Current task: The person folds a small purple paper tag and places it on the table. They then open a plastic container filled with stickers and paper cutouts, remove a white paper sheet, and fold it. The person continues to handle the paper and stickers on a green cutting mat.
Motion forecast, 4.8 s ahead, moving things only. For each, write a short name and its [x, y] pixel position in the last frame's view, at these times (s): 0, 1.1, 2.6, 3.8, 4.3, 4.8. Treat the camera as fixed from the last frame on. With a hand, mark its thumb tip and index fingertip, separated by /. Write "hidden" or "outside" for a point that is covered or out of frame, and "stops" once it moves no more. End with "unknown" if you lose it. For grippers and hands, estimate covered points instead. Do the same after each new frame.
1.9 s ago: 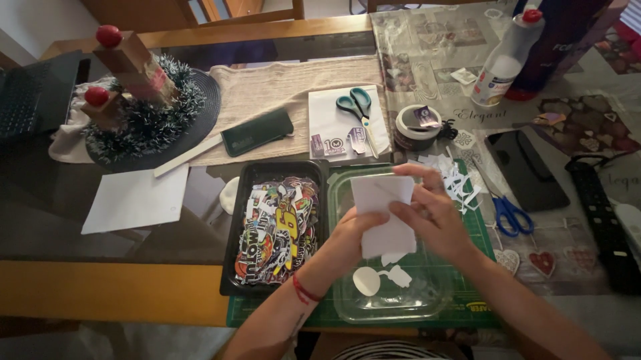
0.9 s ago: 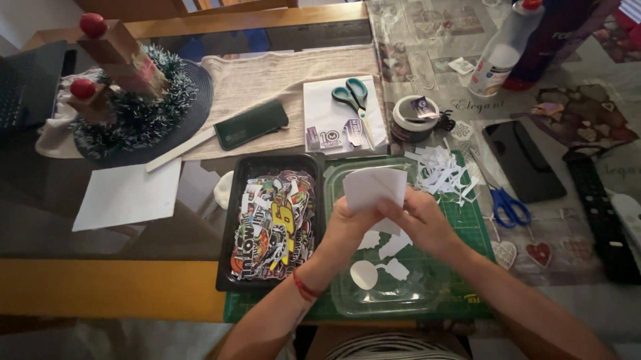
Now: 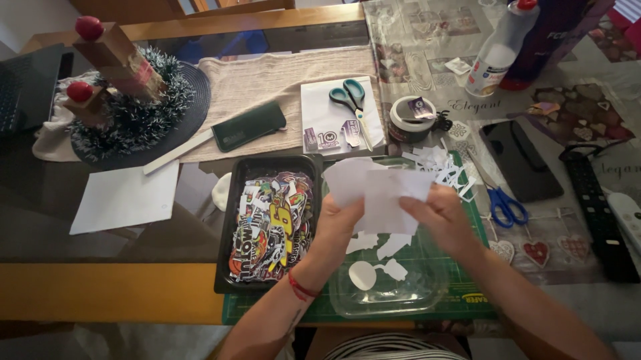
stack of small white paper sheets: [381, 195] [388, 184] [396, 177] [383, 194] [386, 189] [388, 187]
left hand: [377, 194]/[377, 186] [384, 192]/[374, 181] [365, 184]/[368, 180] [378, 191]/[377, 183] [375, 192]/[372, 180] [383, 194]/[376, 181]
right hand: [399, 197]/[398, 219] [396, 190]/[390, 181] [399, 174]/[409, 176] [398, 202]/[396, 190] [400, 191]/[398, 188] [401, 186]/[399, 186]

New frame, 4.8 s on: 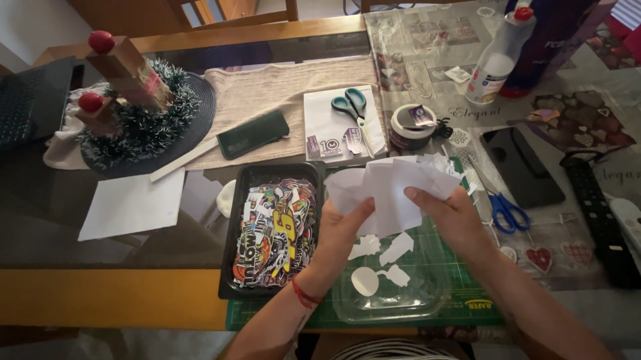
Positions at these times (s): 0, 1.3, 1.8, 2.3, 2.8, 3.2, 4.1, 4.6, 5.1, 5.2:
stack of small white paper sheets: [389, 192] [393, 197] [387, 195] [382, 203] [383, 208] [376, 206] [392, 189] [395, 197] [369, 242] [371, 242]
left hand: [384, 199]/[376, 186] [376, 202]/[378, 170] [373, 200]/[375, 193] [369, 203]/[375, 192] [377, 210]/[385, 203] [381, 212]/[391, 201] [386, 212]/[359, 166] [406, 272]/[383, 183] [400, 249]/[383, 204] [401, 248]/[384, 204]
right hand: [401, 191]/[399, 191] [391, 206]/[388, 199] [387, 203]/[381, 199] [383, 209]/[383, 197] [378, 209]/[385, 187] [382, 210]/[369, 193] [419, 185]/[421, 174] [398, 193]/[383, 178] [373, 220]/[355, 213] [378, 212]/[351, 216]

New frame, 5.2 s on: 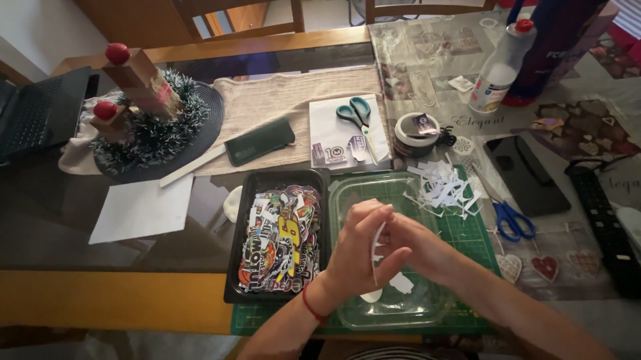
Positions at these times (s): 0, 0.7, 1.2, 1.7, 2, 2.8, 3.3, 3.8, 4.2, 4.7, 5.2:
stack of small white paper sheets: [377, 248] [395, 237] [382, 236] [348, 128] [310, 113] [323, 120] stops
left hand: [406, 254]/[389, 210] [400, 236]/[396, 197] [382, 236]/[392, 201] [371, 277]/[365, 251] [358, 278]/[360, 261] [363, 281]/[368, 267] [359, 284]/[366, 272] [277, 261]/[276, 249] [296, 265]/[286, 237] [305, 269]/[290, 238] [304, 264]/[278, 228]
right hand: [383, 218]/[356, 222] [412, 208]/[370, 202] [400, 224]/[389, 230] [376, 126]/[365, 118] [326, 120]/[309, 112] [426, 133]/[440, 117] [498, 179]/[531, 142] [431, 180]/[431, 150] [287, 224]/[289, 185] [281, 225]/[291, 192] [291, 221]/[276, 191]

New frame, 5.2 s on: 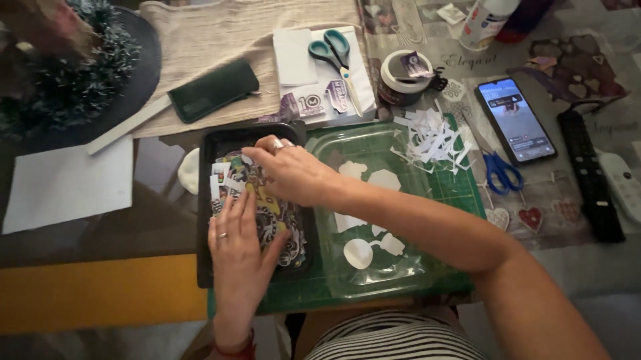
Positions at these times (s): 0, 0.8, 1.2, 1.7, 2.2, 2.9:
clear plastic container with white cutouts: [373, 213] [378, 211] [372, 197] stops
left hand: [287, 233]/[252, 195] [373, 296]/[366, 235] [365, 286]/[371, 238] [383, 290]/[372, 221] [354, 234]/[318, 181] [397, 223]/[368, 162]
right hand: [266, 185]/[244, 149] [428, 203]/[428, 167] [427, 207]/[426, 173] [444, 199]/[437, 156] [475, 194]/[443, 154] [447, 230]/[415, 151]

